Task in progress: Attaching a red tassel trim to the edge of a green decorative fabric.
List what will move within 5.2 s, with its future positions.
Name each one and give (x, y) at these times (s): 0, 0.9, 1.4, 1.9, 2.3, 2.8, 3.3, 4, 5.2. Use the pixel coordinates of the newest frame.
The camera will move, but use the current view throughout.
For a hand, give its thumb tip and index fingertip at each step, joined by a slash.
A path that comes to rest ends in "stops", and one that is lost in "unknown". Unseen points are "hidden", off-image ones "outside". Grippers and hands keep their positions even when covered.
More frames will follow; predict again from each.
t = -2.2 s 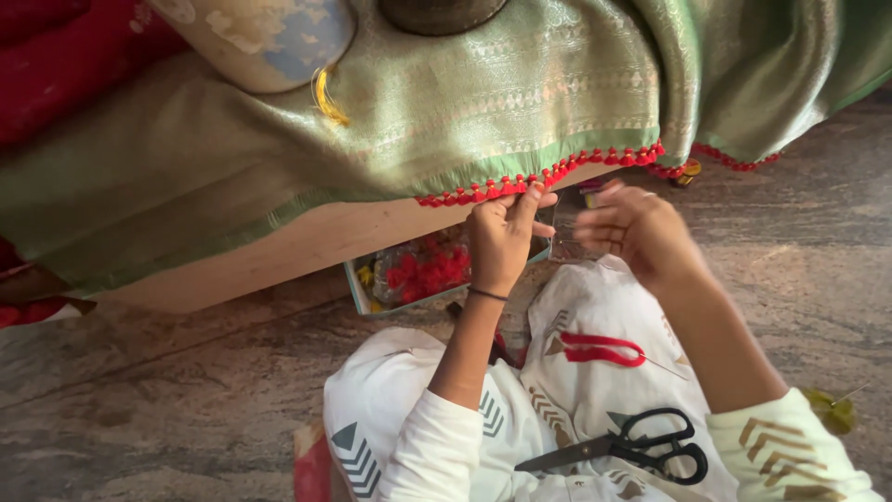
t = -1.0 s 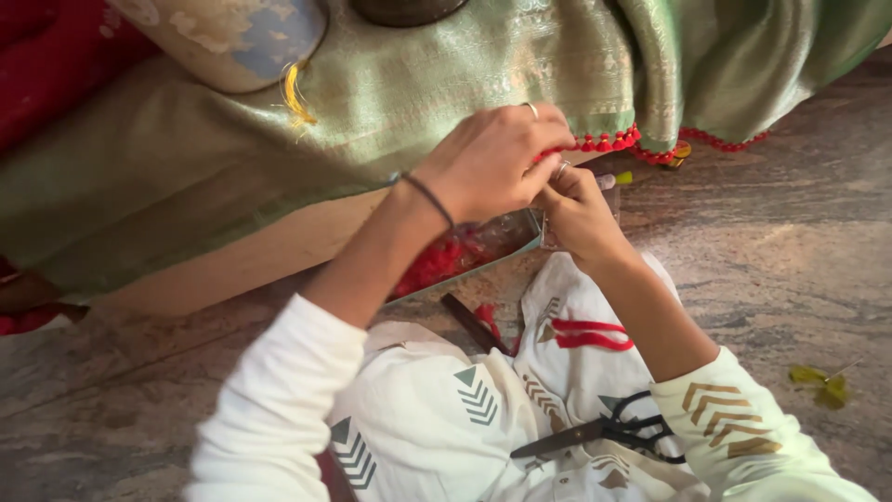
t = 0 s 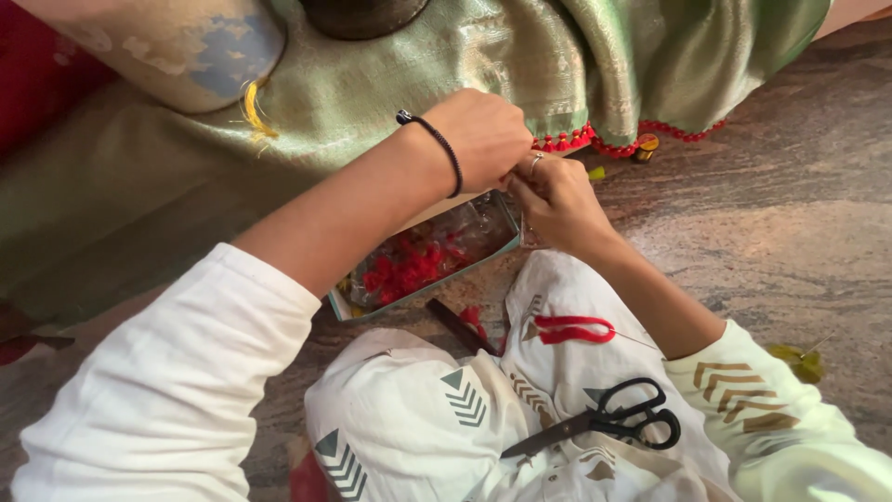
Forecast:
green silk fabric with red tassel trim: (411, 86) (430, 73) (441, 57) (447, 46) (449, 48) (448, 50) (443, 51) (445, 53) (435, 68)
black-handled scissors: (591, 421) (595, 424) (613, 402) (622, 181) (620, 172) (624, 170) (644, 167) (632, 168) (637, 177)
left hand: (501, 181)/(488, 160) (494, 150)/(508, 138) (482, 118)/(499, 114) (476, 90)/(490, 89) (476, 95)/(488, 97) (479, 104)/(488, 105) (479, 105)/(488, 104) (476, 114)/(483, 118) (476, 148)/(482, 140)
right hand: (509, 180)/(504, 173) (653, 421)/(620, 400) (651, 412)/(647, 400) (612, 273)/(656, 262) (610, 252)/(652, 241) (620, 250)/(665, 241) (627, 261)/(673, 240) (629, 248)/(671, 236) (635, 252)/(670, 240)

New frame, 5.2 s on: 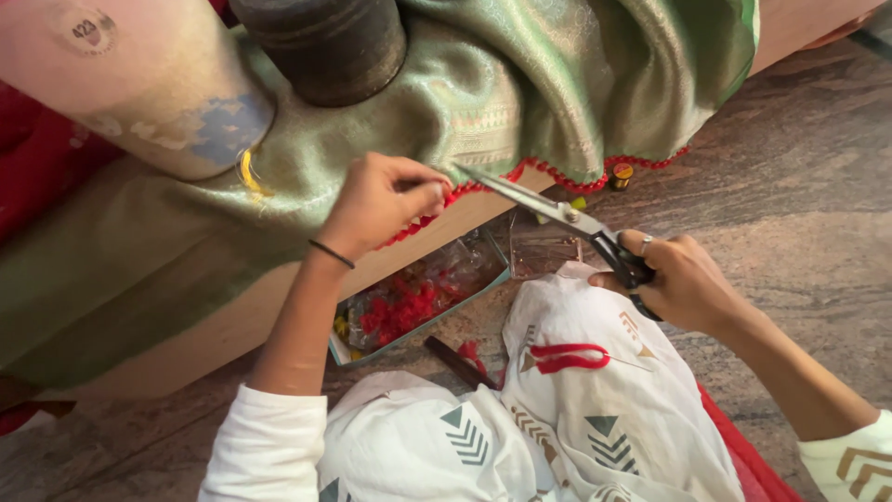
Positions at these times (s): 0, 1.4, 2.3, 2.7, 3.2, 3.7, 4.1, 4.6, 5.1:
green silk fabric with red tassel trim: (401, 131) (397, 142) (407, 140) (404, 148) (386, 150) (367, 162) (371, 160) (355, 166) (348, 176)
black-handled scissors: (580, 222) (542, 495) stops
red thread bundle on a needle: (570, 357) (570, 357) (570, 357) (570, 357) (570, 357) (570, 357) (570, 357) (553, 350) (532, 354)
left hand: (444, 198)/(450, 190) (430, 223)/(434, 220) (384, 238)/(437, 198) (366, 246)/(418, 208) (319, 271)/(354, 237) (305, 279)/(340, 242) (347, 259)/(357, 249) (323, 272)/(319, 259) (331, 258)/(328, 254)
right hand: (600, 282)/(632, 269) (583, 155)/(575, 160) (620, 137)/(622, 122) (614, 137)/(616, 125) (614, 133)/(618, 128) (603, 179)/(614, 172) (615, 351)/(617, 327) (609, 359)/(611, 354) (566, 348)/(558, 339)

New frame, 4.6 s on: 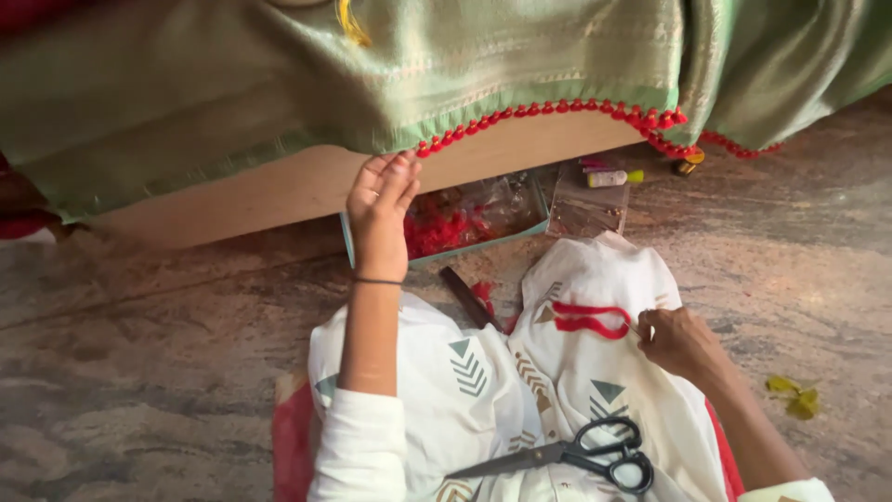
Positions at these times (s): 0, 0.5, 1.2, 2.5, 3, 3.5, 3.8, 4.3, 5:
green silk fabric with red tassel trim: (474, 56) (461, 67) (440, 65) (446, 52) (446, 52) (449, 52) (441, 48) stops
red thread bundle on a needle: (591, 319) (574, 316) (433, 241) (634, 308) (634, 308) (620, 303) (553, 277) (439, 227) (441, 222)
left hand: (401, 168)/(397, 155) (412, 156)/(408, 152) (403, 162)/(407, 166) (362, 187)/(358, 193) (355, 161)/(376, 163) (408, 148)/(425, 145) (415, 154)/(424, 150) stops
right hand: (643, 343)/(646, 338) (610, 320)/(604, 309) (438, 207)/(431, 194) (639, 411)/(638, 410) (631, 411)/(622, 409) (644, 343)/(633, 337) (546, 261)/(541, 253) (440, 177)/(438, 172) (442, 169)/(442, 168)

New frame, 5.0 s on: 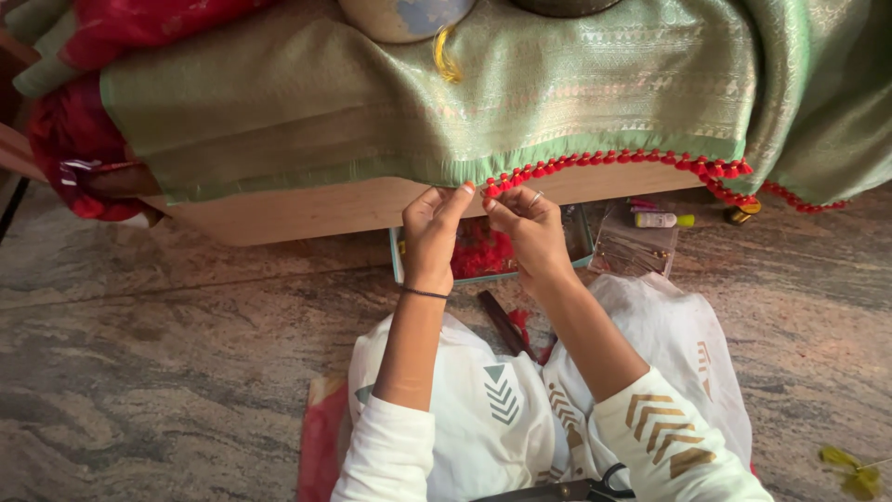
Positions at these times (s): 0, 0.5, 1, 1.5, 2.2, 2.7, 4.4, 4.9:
green silk fabric with red tassel trim: (505, 92) (510, 94) (514, 94) (513, 95) (512, 101) (504, 94) (463, 136) (504, 133)
red thread bundle on a needle: (481, 254) (481, 248) (480, 248) (479, 240) (487, 240) (487, 238) (493, 234) (496, 239)
left hand: (465, 188)/(472, 186) (466, 189)/(472, 189) (465, 187)/(474, 187) (470, 191)/(473, 185) (476, 155)/(486, 190) (475, 157)/(487, 197) (477, 193)/(482, 177) (479, 204)/(484, 188)
right hand: (488, 203)/(488, 203) (486, 202)/(486, 201) (485, 205)/(487, 203) (512, 210)/(525, 194) (488, 185)/(488, 182) (489, 186)/(488, 184) unknown

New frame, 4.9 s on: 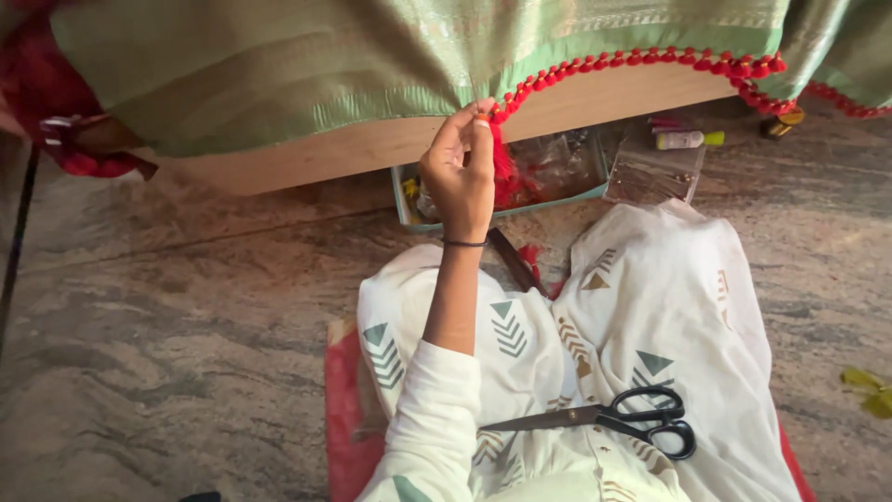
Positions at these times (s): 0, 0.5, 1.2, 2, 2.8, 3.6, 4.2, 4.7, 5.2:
green silk fabric with red tassel trim: (502, 35) (484, 15) outside (514, 10) outside outside outside (549, 7) (534, 2)
red thread bundle on a needle: (502, 160) (499, 157) (512, 142) (524, 168) (534, 147) (536, 171) (541, 133) (561, 47) (548, 51)
left hand: (480, 122)/(485, 103) (475, 123)/(481, 105) (495, 106)/(507, 97) (515, 106)/(523, 100) (523, 117)/(542, 112) (531, 118)/(542, 115) (515, 131)/(545, 111) (524, 124)/(551, 120) (541, 133)/(507, 95)

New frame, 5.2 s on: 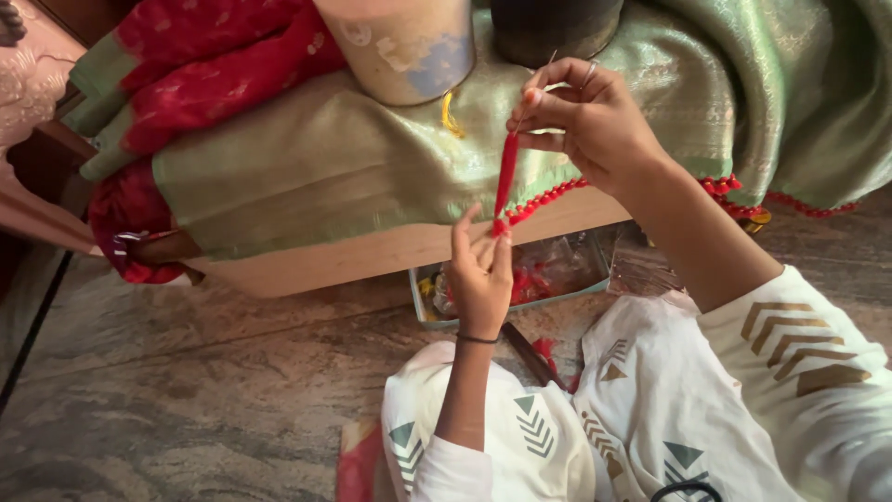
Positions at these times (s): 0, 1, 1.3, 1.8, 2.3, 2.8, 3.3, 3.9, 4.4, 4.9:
green silk fabric with red tassel trim: (495, 137) (500, 141) (479, 148) (479, 138) (476, 138) (475, 130) (472, 128) (472, 192) stops
red thread bundle on a needle: (506, 173) (507, 182) (513, 206) (483, 274) (483, 257) (485, 259) (493, 259) (484, 262) (543, 365) hidden
left hand: (506, 233)/(478, 202) (499, 236)/(487, 214) (491, 234)/(470, 234) (472, 234)/(453, 243) (479, 239)/(458, 251) (474, 244)/(477, 232) (492, 247)/(484, 238) (503, 290)/(515, 280) (527, 377)/(507, 352) (513, 381)/(517, 375)
right hand: (530, 94)/(534, 94) (532, 99)/(534, 98) (556, 152)/(555, 147) (515, 348)/(492, 336) (505, 285)/(495, 281) (488, 252)/(478, 256) (491, 223)/(482, 233) (511, 318)/(493, 301) (561, 382)/(562, 369) (548, 356)/(559, 348)

